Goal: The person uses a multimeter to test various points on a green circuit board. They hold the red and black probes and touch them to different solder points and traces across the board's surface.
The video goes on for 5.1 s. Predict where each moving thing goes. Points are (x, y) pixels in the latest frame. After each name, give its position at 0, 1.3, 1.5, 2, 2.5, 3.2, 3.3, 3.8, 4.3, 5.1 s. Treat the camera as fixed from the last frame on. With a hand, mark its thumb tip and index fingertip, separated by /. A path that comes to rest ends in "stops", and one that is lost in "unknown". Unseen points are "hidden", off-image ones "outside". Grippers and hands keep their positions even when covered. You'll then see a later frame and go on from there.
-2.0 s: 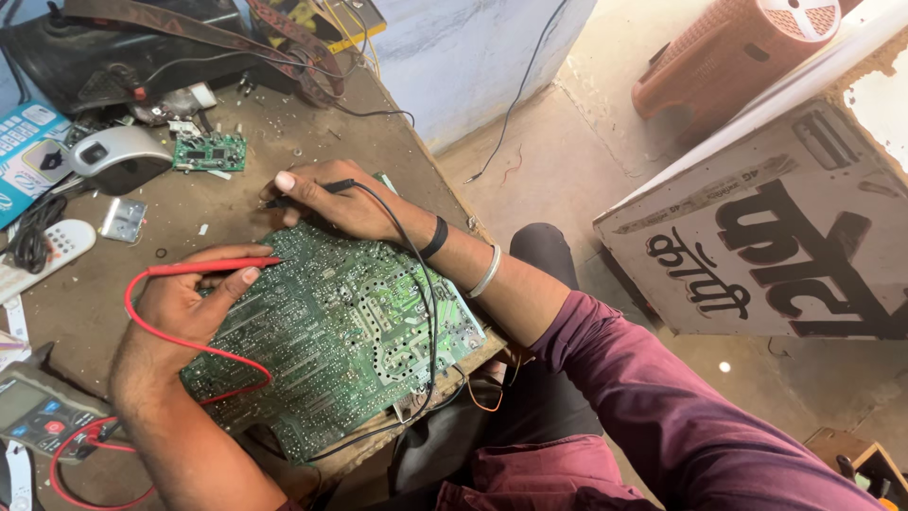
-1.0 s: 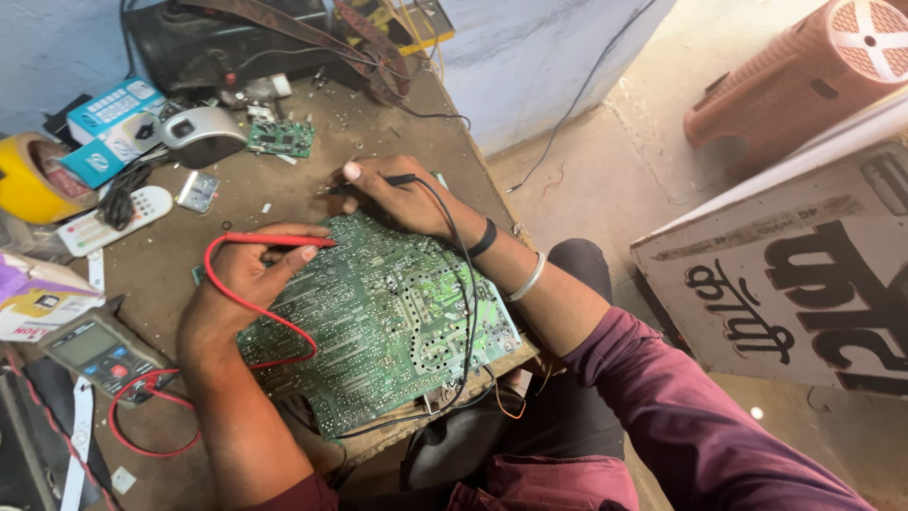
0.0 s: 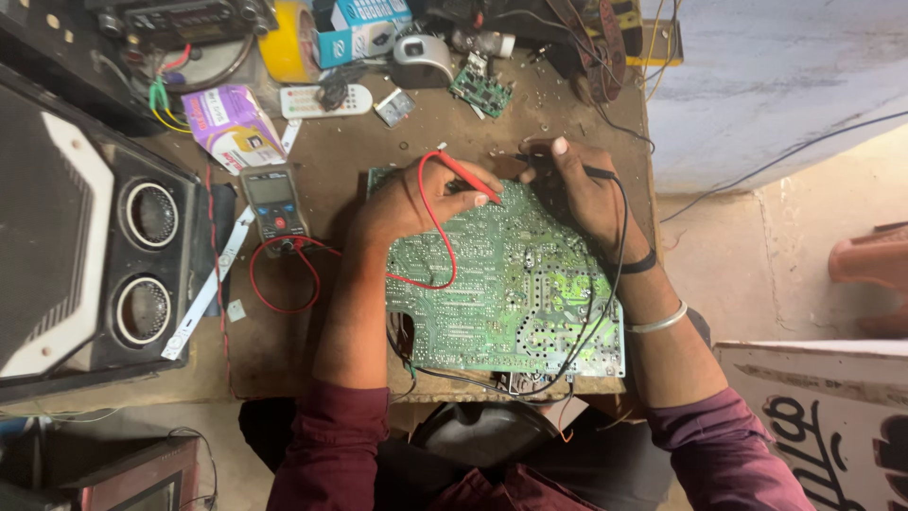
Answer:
right hand: (559, 138)/(526, 149) (547, 177)/(530, 177) (548, 176)/(529, 177) (549, 176)/(530, 178) (548, 176)/(531, 178) (550, 176)/(531, 178) (550, 177)/(531, 178) (550, 178)/(531, 179) (552, 178)/(531, 180) (552, 183)/(534, 186)

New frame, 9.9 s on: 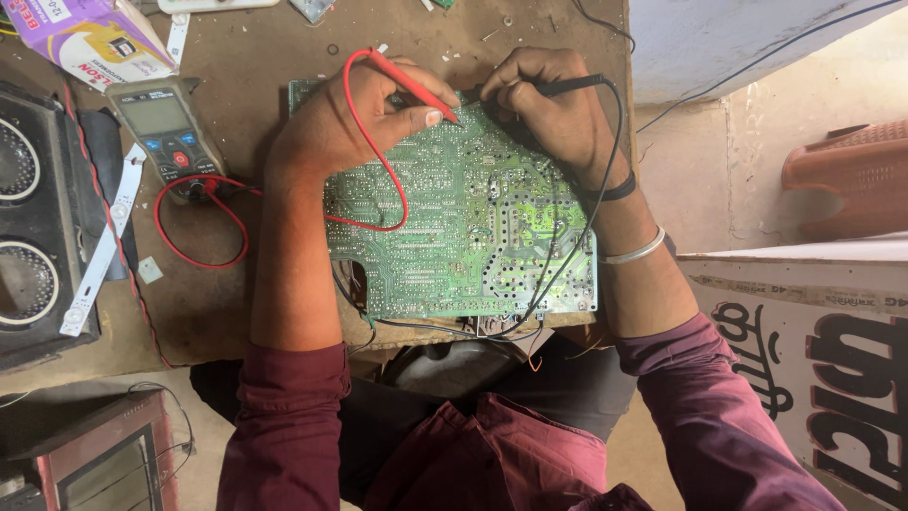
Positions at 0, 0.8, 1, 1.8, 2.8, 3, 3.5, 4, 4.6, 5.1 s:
red multimeter probe: (417, 89) (414, 87) (416, 86) (418, 87) (413, 88) (412, 86) (409, 82) (410, 83) (407, 73) (410, 75)
right hand: (516, 95)/(489, 96) (516, 97)/(495, 104) (515, 101)/(494, 107) (509, 113)/(495, 117) (510, 108)/(494, 116) (511, 106)/(493, 112) (508, 108)/(489, 111) (504, 118)/(485, 117) (505, 113)/(484, 111) (502, 111)/(481, 109)

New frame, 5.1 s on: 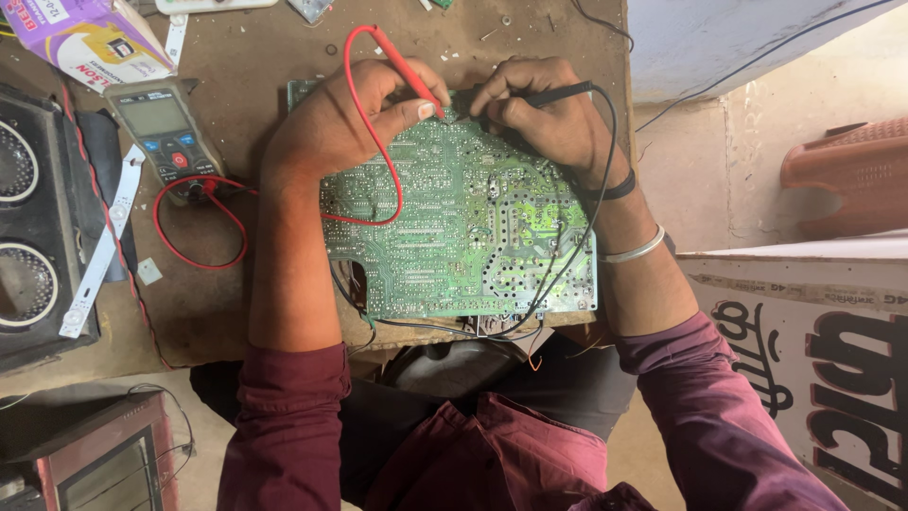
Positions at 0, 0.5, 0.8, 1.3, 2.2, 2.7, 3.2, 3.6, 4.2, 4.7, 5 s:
red multimeter probe: (411, 77) (412, 77) (408, 68) (406, 66) (408, 70) (408, 69) (396, 58) stops
black multimeter probe: (533, 99) (535, 100) (530, 103) (528, 103) (527, 105) (530, 108) (524, 111) (516, 114) stops
left hand: (433, 114)/(442, 103) (435, 114)/(445, 103) (429, 103)/(436, 93) (429, 102)/(433, 94) (430, 106)/(434, 99) (430, 107)/(435, 98) (418, 88)/(418, 86) stops
right hand: (503, 113)/(482, 111) (503, 113)/(482, 111) (503, 115)/(477, 113) (498, 113)/(475, 110) (493, 115)/(473, 111) (493, 121)/(474, 116) (485, 118)/(470, 112) (482, 129)/(464, 112) stops

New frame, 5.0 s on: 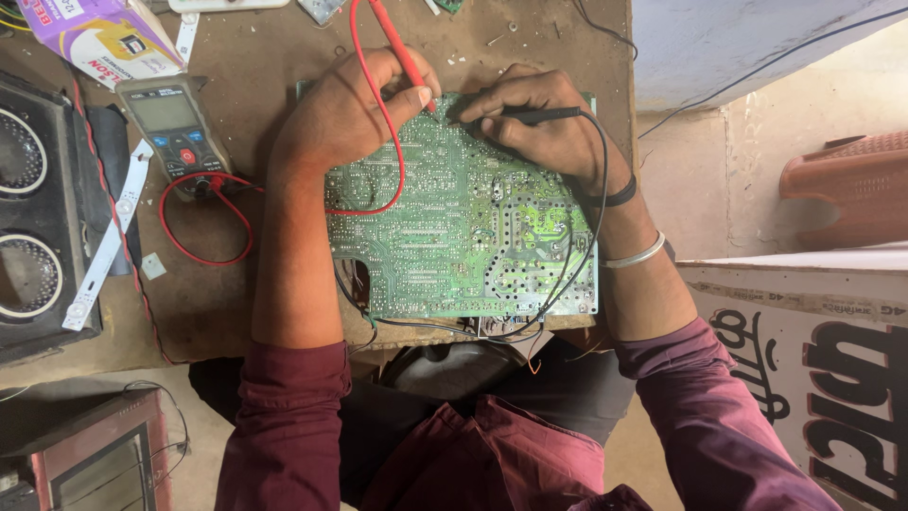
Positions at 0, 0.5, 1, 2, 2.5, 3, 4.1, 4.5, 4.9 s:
right hand: (491, 130)/(470, 112) (488, 130)/(466, 112) (483, 140)/(487, 126) (484, 139)/(486, 123) (487, 136)/(488, 122) stops

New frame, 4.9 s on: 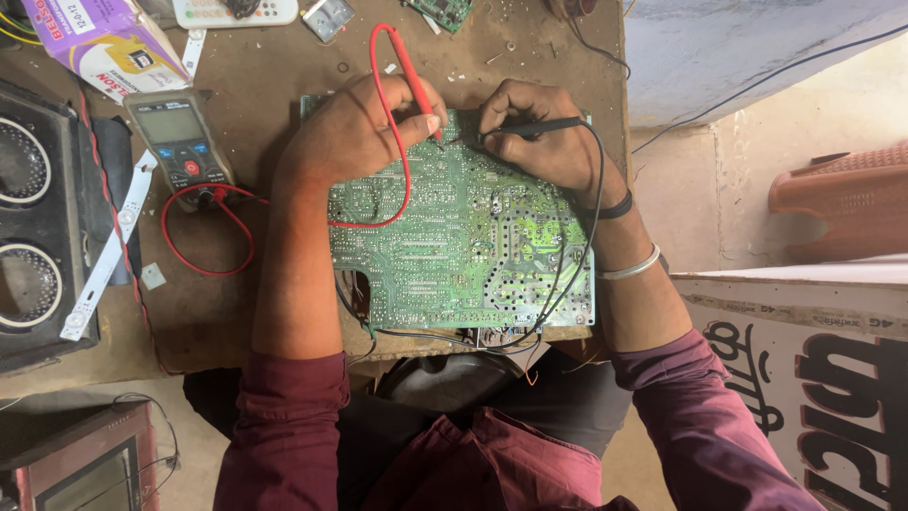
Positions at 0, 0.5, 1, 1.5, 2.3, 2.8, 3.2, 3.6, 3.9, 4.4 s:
red multimeter probe: (417, 87) (417, 89) (367, 68) (331, 78) (368, 87) (387, 73) (375, 65) (388, 71) (389, 73) (380, 68)
black multimeter probe: (521, 129) (521, 131) (520, 131) (519, 128) (524, 116) (482, 126) (462, 134) (461, 139) (461, 140) (456, 147)
left hand: (438, 124)/(438, 115) (438, 126)/(437, 118) (397, 104)/(398, 104) (365, 114)/(365, 104) (395, 126)/(399, 115) (408, 110)/(413, 97) (403, 100)/(408, 87) (410, 112)/(415, 104) stops
right hand: (494, 143)/(491, 133) (494, 145)/(493, 134) (487, 143)/(487, 131) (488, 141)/(488, 130) (489, 133)/(481, 121) (452, 149)/(443, 139) (440, 154)/(419, 138) (439, 162)/(417, 161) (439, 162)/(419, 161) (437, 174)/(412, 165)

